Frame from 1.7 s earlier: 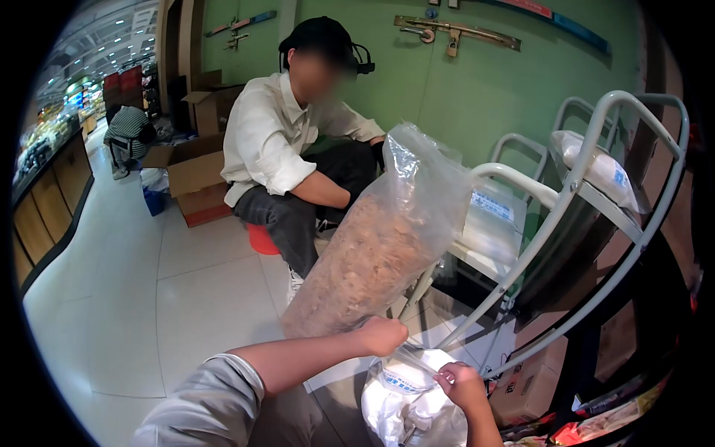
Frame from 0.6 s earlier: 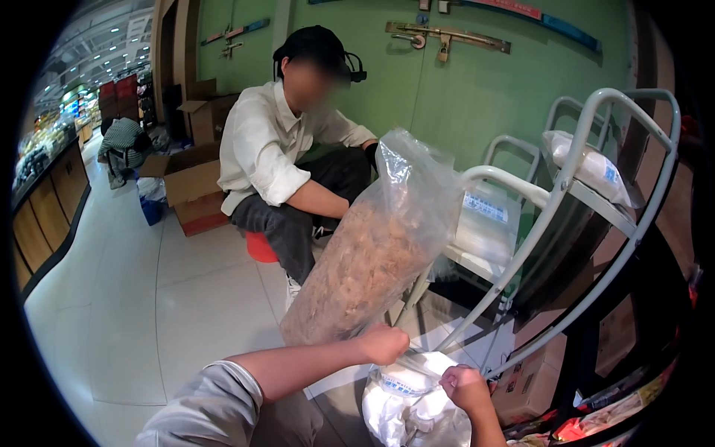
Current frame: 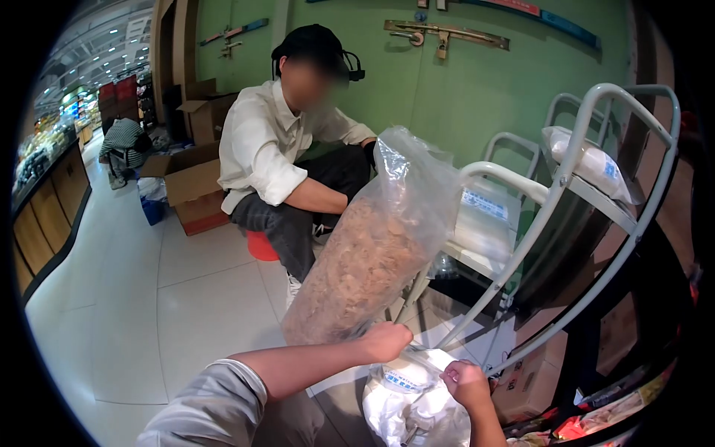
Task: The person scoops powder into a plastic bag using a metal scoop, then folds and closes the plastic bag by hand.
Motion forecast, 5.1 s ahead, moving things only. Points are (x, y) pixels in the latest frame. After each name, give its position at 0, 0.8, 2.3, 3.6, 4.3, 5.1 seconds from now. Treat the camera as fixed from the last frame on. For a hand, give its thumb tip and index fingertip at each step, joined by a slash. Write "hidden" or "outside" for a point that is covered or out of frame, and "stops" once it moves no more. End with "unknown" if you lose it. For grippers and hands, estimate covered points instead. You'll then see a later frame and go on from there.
left hand: (395, 343)/(398, 342) (392, 343)/(395, 341) (397, 352)/(395, 349) (404, 354)/(408, 350) (411, 352)/(423, 335) (411, 359)/(425, 333)
right hand: (444, 375)/(448, 372) (444, 375)/(448, 373) (453, 372)/(456, 373) (444, 373)/(450, 366) (447, 369)/(455, 358) (442, 369)/(453, 351)

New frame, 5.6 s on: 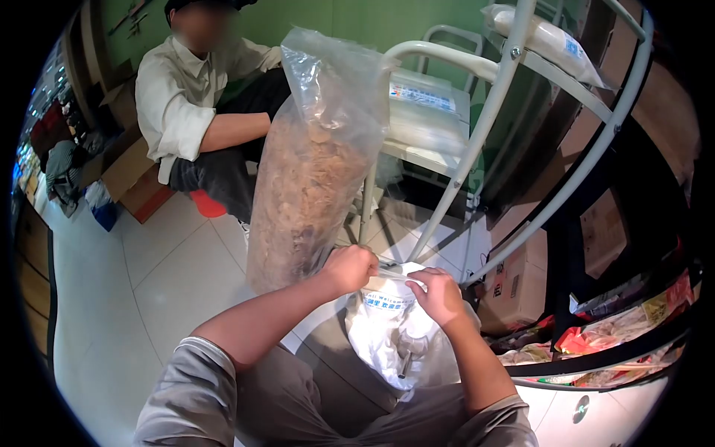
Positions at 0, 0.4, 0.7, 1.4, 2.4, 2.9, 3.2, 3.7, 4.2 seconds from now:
small clear plastic bag of white powder with blue label: (387, 301) (384, 305) (383, 309) (379, 308) (389, 306) (389, 306) (387, 306) (385, 312) (387, 317)
left hand: (370, 269)/(372, 268) (366, 271)/(371, 271) (375, 282)/(378, 275) (370, 282)/(367, 275) (360, 275)/(359, 270) (357, 281)/(361, 272) (356, 281)/(361, 273) (360, 287)/(365, 280) (361, 294)/(363, 292)
right hand: (411, 282)/(413, 276) (410, 284)/(411, 284) (408, 287)/(410, 286) (401, 286)/(395, 281) (430, 290)/(430, 289) (427, 296)/(429, 291) (426, 297)/(430, 292) (404, 295)/(412, 283) (406, 308)/(408, 291)

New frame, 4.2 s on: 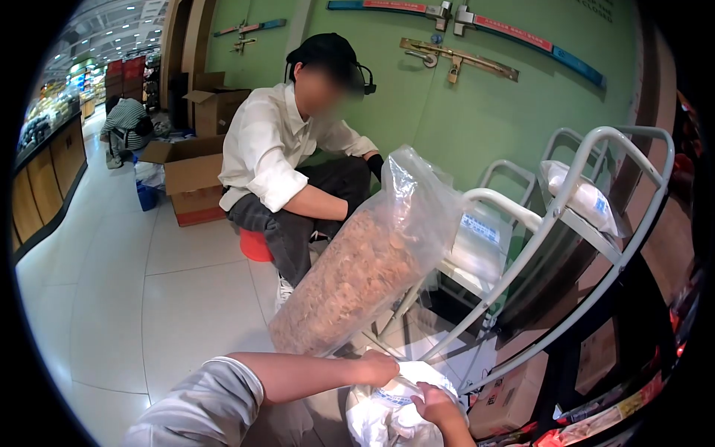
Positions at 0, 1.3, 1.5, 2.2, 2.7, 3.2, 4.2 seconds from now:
left hand: (381, 373)/(382, 372) (379, 372)/(381, 371) (381, 370)/(384, 368) (384, 365)/(385, 364) (383, 367)/(386, 364) (368, 378)/(383, 364) (373, 371)/(379, 364)
right hand: (414, 394)/(420, 381) (419, 402)/(425, 399) (423, 404)/(424, 394) (427, 396)/(427, 390) (434, 394)/(429, 389) (420, 398)/(428, 394) (427, 393)/(428, 392)

